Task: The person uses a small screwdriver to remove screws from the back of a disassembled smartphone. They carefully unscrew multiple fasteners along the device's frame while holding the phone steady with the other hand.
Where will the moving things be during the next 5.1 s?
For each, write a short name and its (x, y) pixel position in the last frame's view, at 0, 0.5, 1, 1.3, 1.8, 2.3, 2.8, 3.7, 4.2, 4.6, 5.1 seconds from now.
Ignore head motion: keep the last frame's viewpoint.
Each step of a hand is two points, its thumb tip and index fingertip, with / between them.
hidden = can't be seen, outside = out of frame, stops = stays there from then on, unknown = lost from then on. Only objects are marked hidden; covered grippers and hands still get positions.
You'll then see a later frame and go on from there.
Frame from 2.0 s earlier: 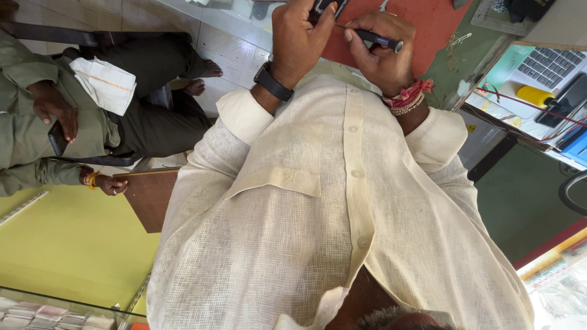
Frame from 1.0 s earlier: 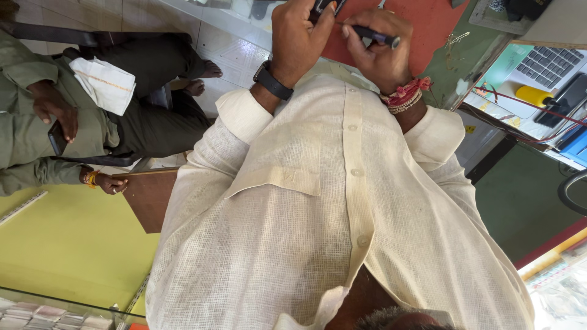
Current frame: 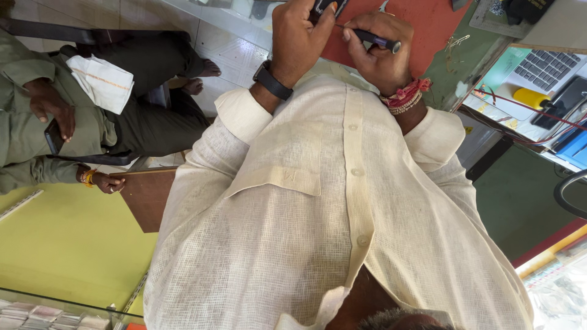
small dark precision screwdriver: (371, 38) (373, 34) (371, 36) (373, 34) (378, 31) (375, 34) (376, 31) stops
right hand: (341, 23)/(345, 22) (344, 22)/(347, 19) (342, 22)/(345, 21) (341, 17)/(347, 16) (349, 13)/(352, 9) (345, 22)/(349, 17) (348, 14)/(351, 9) (348, 13)/(350, 10) (348, 13)/(349, 10) (346, 12)/(349, 7) (349, 9)/(350, 5)

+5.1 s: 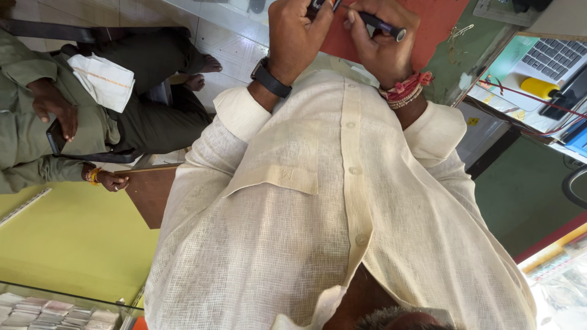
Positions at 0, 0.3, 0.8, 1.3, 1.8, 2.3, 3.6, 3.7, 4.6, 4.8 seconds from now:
small dark precision screwdriver: (377, 23) (374, 25) (378, 24) (376, 25) (376, 20) (377, 25) (381, 20) stops
right hand: (346, 4)/outside (346, 8)/(349, 3) (348, 3)/outside (344, 4)/(348, 1) (349, 2)/outside (346, 6)/(349, 1) (351, 0)/outside outside outside outside

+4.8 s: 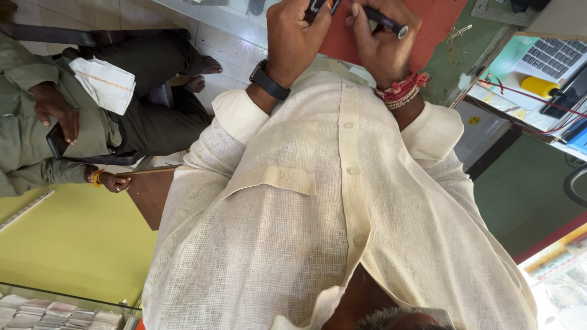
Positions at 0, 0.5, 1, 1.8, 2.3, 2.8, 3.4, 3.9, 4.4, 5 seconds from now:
small dark precision screwdriver: (380, 18) (380, 16) (380, 17) (381, 15) (378, 20) (371, 32) (374, 24) (371, 30) (372, 31) (376, 20)
right hand: outside outside outside outside outside (341, 15)/(341, 13) (346, 7)/(348, 5) (342, 14)/(344, 11) (343, 13)/(345, 11) (351, 0)/outside

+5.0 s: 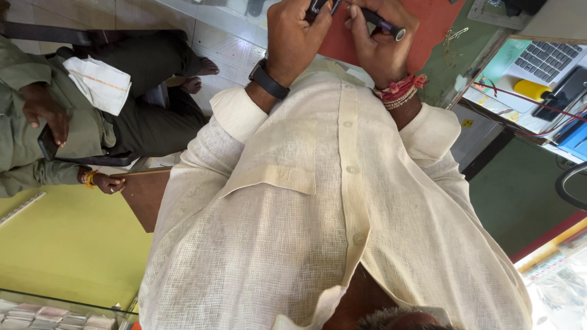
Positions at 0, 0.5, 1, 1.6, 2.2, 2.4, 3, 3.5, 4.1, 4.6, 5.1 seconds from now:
disassembled smartphone: (323, 5) (325, 4) outside outside outside (372, 35) (353, 35) (350, 40) stops
small dark precision screwdriver: (376, 19) (374, 29) outside outside (485, 0) (432, 32) (441, 9) (376, 13) (370, 17) stops
left hand: (328, 4)/(325, 8) (329, 5)/(322, 10) outside/(322, 1) (351, 19)/(336, 27) (331, 13)/(325, 16) (339, 29)/(340, 27) (339, 15)/outside outside (325, 3)/(334, 6) stops
right hand: outside (344, 14)/(346, 12) outside outside outside/(456, 8) (392, 32)/(411, 24) outside outside (342, 5)/outside (344, 9)/(349, 4) (343, 10)/(349, 5)

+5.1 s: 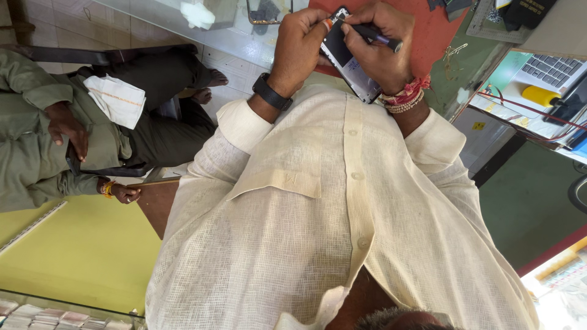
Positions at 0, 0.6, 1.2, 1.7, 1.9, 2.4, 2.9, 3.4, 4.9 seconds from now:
disassembled smartphone: (352, 56) (352, 55) (350, 56) (351, 57) (351, 57) (351, 57) (349, 55) (347, 57) (352, 43)
small dark precision screwdriver: (371, 33) (374, 28) (369, 31) (374, 28) (370, 31) (371, 33) (369, 29) (364, 39) (353, 40)
right hand: (346, 26)/(351, 21) (349, 18)/(353, 14) (344, 21)/(350, 17) (347, 17)/(352, 17) (344, 19)/(350, 17) (340, 20)/(346, 18) (346, 13)/(352, 11) (346, 19)/(356, 17) (335, 23)/(345, 20)

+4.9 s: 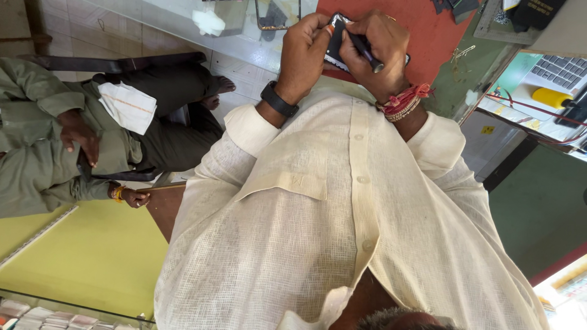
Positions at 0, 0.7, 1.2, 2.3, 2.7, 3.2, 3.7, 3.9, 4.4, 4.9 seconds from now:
small dark precision screwdriver: (361, 48) (359, 51) (358, 56) (358, 52) (353, 54) (356, 57) (357, 52) (361, 55) (354, 56) (381, 52)
right hand: (343, 31)/(354, 28) (339, 34)/(349, 31) (339, 41)/(348, 35) (339, 34)/(349, 31) (340, 31)/(349, 34) (338, 38)/(348, 35) (338, 32)/(347, 33) (342, 32)/(353, 32) (341, 34)/(350, 35) (366, 26)/(374, 23)

